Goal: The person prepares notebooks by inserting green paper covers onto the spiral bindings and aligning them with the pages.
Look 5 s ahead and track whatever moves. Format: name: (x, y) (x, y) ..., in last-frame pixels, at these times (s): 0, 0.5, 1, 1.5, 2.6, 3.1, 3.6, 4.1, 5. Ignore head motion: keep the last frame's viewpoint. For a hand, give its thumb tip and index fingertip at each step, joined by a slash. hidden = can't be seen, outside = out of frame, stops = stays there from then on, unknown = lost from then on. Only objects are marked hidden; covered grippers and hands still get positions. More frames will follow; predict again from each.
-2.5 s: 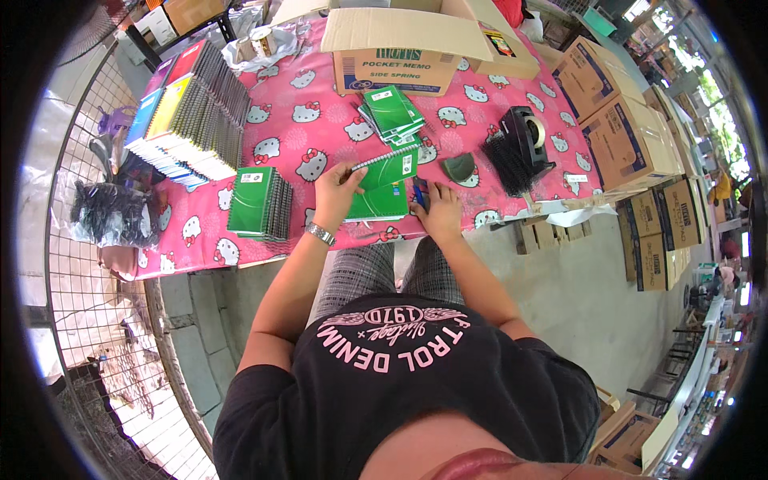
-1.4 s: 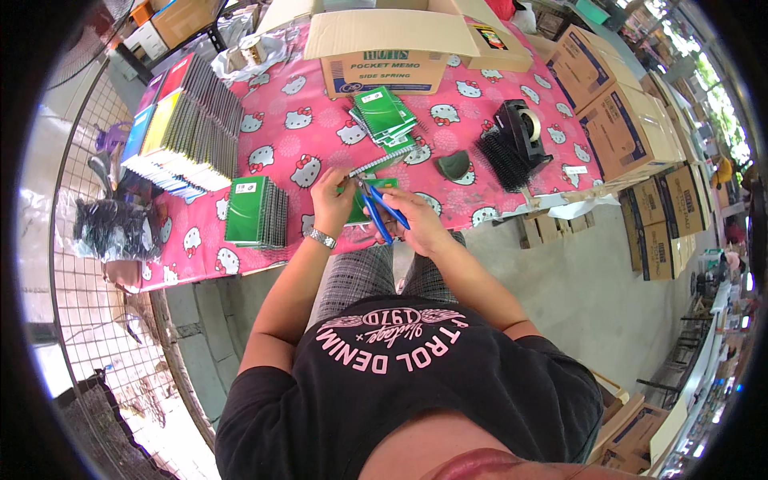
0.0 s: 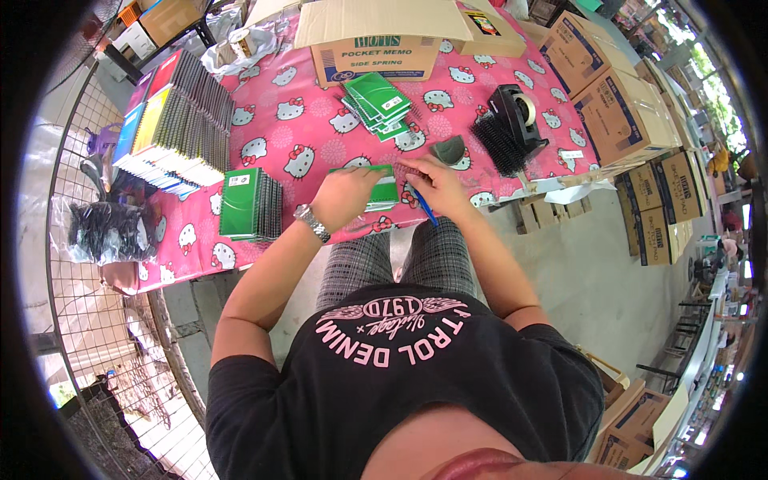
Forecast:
blue-handled pliers: (421, 202) (421, 202) (421, 202) (421, 202) (421, 202) (421, 202) (421, 202) (421, 202) (352, 191)
dark green rubber pad: (449, 149) (449, 149) (449, 149) (449, 149) (413, 155) (395, 168) (390, 155) (449, 151) (453, 150)
green pocket notebook: (372, 175) (371, 173) (370, 173) (370, 174) (368, 179) (372, 177) (374, 175) (373, 160) (374, 159)
black spiral coil: (406, 167) (403, 168) (404, 168) (405, 170) (392, 183) (390, 181) (382, 173) (377, 150) (374, 148)
left hand: (370, 191)/(377, 180) (372, 178)/(376, 166) (380, 178)/(378, 172) (382, 181)/(381, 173) (382, 191)/(370, 172) (387, 192)/(375, 173) (361, 177)/(355, 161) (354, 170)/(348, 161) (344, 176)/(347, 161)
right hand: (411, 176)/(404, 161) (412, 181)/(407, 165) (412, 174)/(404, 160) (415, 175)/(408, 163) (423, 161)/(408, 150) (406, 177)/(394, 169) (394, 165)/(379, 158) (435, 173)/(452, 148) (363, 203)/(364, 170)

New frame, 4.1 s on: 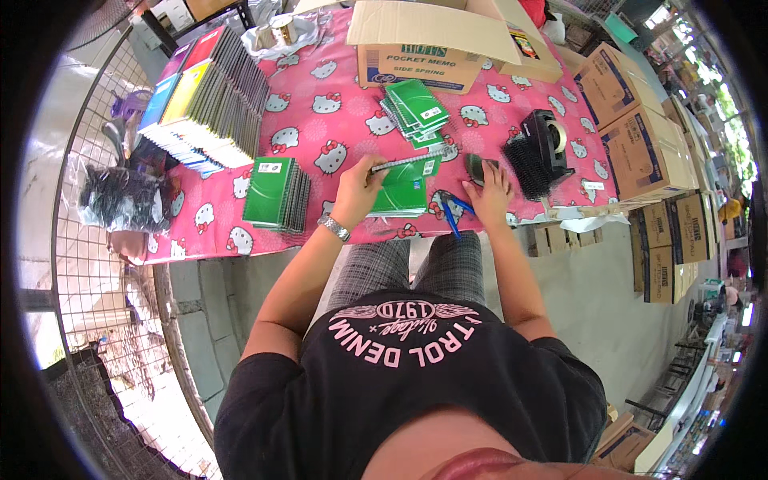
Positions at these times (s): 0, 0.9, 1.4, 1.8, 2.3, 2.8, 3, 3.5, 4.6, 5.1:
blue-handled pliers: (452, 209) (395, 196) (394, 205) (451, 200) (455, 208) stops
green pocket notebook: (408, 167) (408, 166) (407, 162) (406, 96) (371, 108) (415, 115) (414, 105) (418, 101) hidden hidden
stack of green spiral notebooks: (415, 113) (415, 113) (415, 113) (415, 113) (384, 116) (422, 127) (418, 119) (423, 103) (424, 175) (424, 175)
left hand: (386, 174)/(381, 164) (374, 178)/(379, 163) (376, 174)/(379, 162) (398, 108)/(397, 112) (359, 101)/(357, 113) (410, 109)/(411, 113) (410, 105)/(412, 106) (410, 109)/(410, 101) (413, 209)/(392, 155) (411, 211)/(398, 149)
right hand: (462, 186)/(481, 164) (393, 208)/(399, 175) (392, 200)/(386, 188) (444, 196)/(456, 179) (385, 98)/(390, 105) (423, 116)/(414, 122) (423, 109)/(413, 114) (423, 115)/(438, 92) (418, 216)/(446, 146) (416, 212)/(444, 148)

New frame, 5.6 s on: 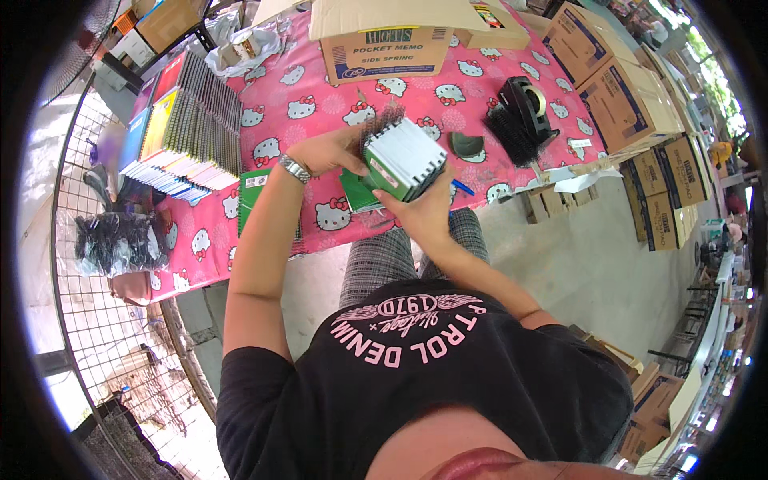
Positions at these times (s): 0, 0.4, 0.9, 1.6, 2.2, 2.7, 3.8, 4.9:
stack of green spiral notebooks: (403, 157) (397, 164) (385, 154) (248, 192) stops
green pocket notebook: (359, 191) (359, 191) (359, 191) (359, 191) (359, 191) (399, 173) (386, 158) (385, 158)
left hand: (366, 174)/(394, 122) (369, 180)/(390, 156) (356, 172)/(379, 135) (235, 183)/(244, 186) (220, 186)/(230, 187) (390, 197)/(393, 175) (403, 163)/(388, 155) (398, 170)/(398, 158)
right hand: (379, 193)/(431, 155) (371, 192)/(440, 159) (370, 188)/(422, 141) (247, 187)/(285, 177) (274, 165)/(276, 164) (495, 149)/(496, 144) (420, 162)/(412, 148) (447, 148)/(459, 134)

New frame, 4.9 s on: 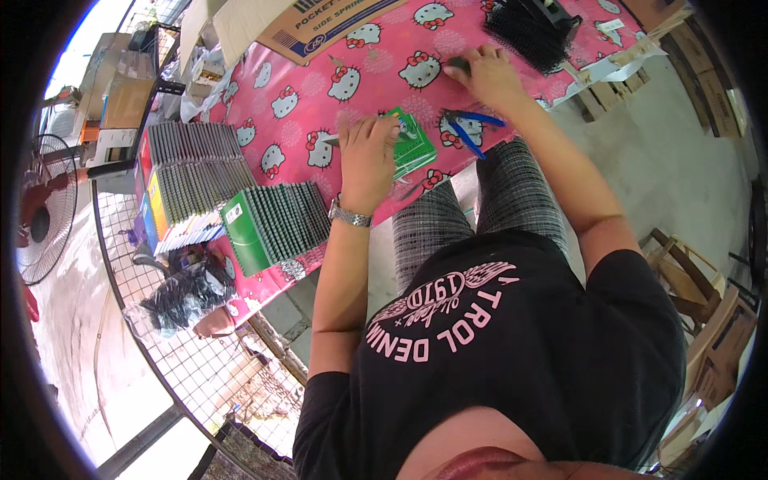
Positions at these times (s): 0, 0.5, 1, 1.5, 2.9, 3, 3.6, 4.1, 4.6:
blue-handled pliers: (464, 126) (464, 126) (464, 126) (464, 126) (464, 126) (464, 126) (464, 126) (466, 127) (413, 158)
dark green rubber pad: (458, 66) (416, 96) (403, 92) (444, 69) (408, 100) (407, 102) (416, 87) (475, 61) (475, 61)
green pocket notebook: (368, 137) (386, 135) (386, 133) (379, 131) (390, 136) (391, 136) (392, 125) (390, 107) (390, 107)
black spiral coil: (408, 130) (409, 129) (394, 118) (385, 123) (391, 131) (393, 131) (390, 119) (377, 98) (379, 101)
left hand: (399, 134)/(394, 121) (398, 138)/(384, 123) (368, 137)/(355, 126) (378, 138)/(360, 131) (391, 141)/(369, 129) (390, 141)/(369, 129) (379, 130)/(362, 124) (361, 126)/(361, 123) (370, 133)/(365, 123)
right hand: (451, 80)/(459, 58) (423, 104)/(402, 100) (415, 84)/(390, 85) (406, 129)/(407, 111) (416, 114)/(391, 110) (412, 117)/(390, 113) (426, 103)/(412, 85) (460, 149)/(467, 114) (413, 155)/(400, 146)

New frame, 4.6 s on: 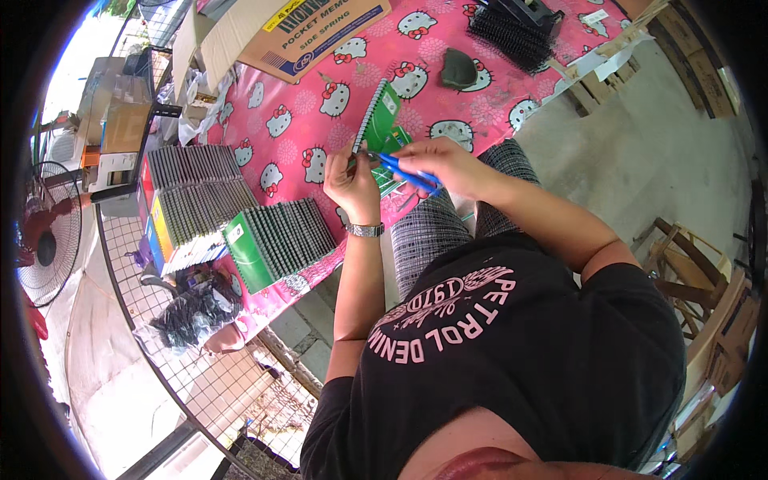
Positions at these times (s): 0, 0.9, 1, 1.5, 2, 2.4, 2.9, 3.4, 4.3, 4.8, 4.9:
blue-handled pliers: (402, 170) (462, 120) stops
dark green rubber pad: (458, 68) (458, 68) (458, 68) (458, 68) (458, 68) (491, 55) (459, 79) (459, 79) (459, 79) (453, 84) (439, 82)
green pocket notebook: (378, 120) (355, 73) (351, 64) (379, 61) (394, 60) (388, 80) stops
green pocket notebook: (389, 170) (366, 155) (369, 154) (375, 156) (381, 154) (383, 153) (381, 156) (375, 155) stops
left hand: (361, 147)/(355, 138) (400, 180)/(393, 162) (402, 181)/(396, 163) (401, 183)/(394, 162) (398, 181)/(393, 160) (399, 181)/(395, 160) (393, 178)/(391, 159) (382, 156)/(381, 143) (402, 159)/(394, 143) (402, 164)/(389, 149) (396, 166)/(379, 153)
right hand: (403, 167)/(390, 159) (385, 76)/(386, 62) (352, 87)/(359, 73) (411, 57)/(396, 56) (387, 105)/(388, 92) (474, 19)/(470, 17) (502, 38)/(503, 25) (494, 27)/(488, 14) (414, 148)/(398, 133) (473, 98)/(461, 88) (453, 106)/(436, 93)

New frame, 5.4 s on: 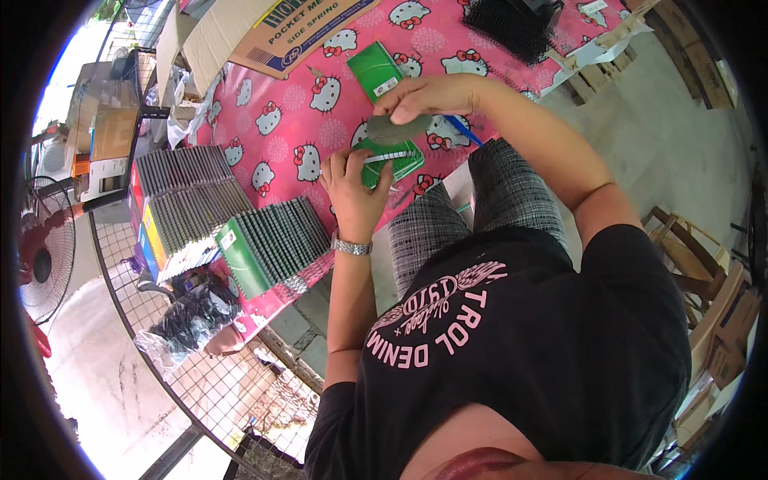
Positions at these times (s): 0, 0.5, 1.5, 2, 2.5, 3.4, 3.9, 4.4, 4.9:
blue-handled pliers: (461, 127) (461, 127) (461, 127) (430, 150) (385, 187) (479, 111) stops
dark green rubber pad: (396, 127) (375, 142) (422, 48) (429, 49) stops
green pocket notebook: (379, 161) (378, 159) (372, 132) (368, 130) (356, 124) (370, 59) stops
green pocket notebook: hidden hidden (383, 167) (383, 167) (383, 167) (386, 159) (374, 167) (370, 157) (383, 157)
black spiral coil: (390, 155) (384, 155) (365, 125) (356, 124) (353, 118) hidden hidden hidden hidden
left hand: (387, 164)/(368, 153) (381, 165)/(361, 152) (346, 152)/(341, 146) (343, 154)/(339, 149) (343, 155)/(337, 146) (396, 183)/(393, 164) (376, 165)/(372, 148) (390, 146)/(384, 135) (397, 153)/(390, 137)
right hand: (394, 137)/(392, 139) (385, 141)/(374, 145) (414, 62)/(421, 34) (434, 160)/(432, 119) (387, 182)/(376, 160) (488, 70)/(481, 55) (419, 145)/(402, 134) (419, 136)/(409, 132) (412, 151)/(399, 127)

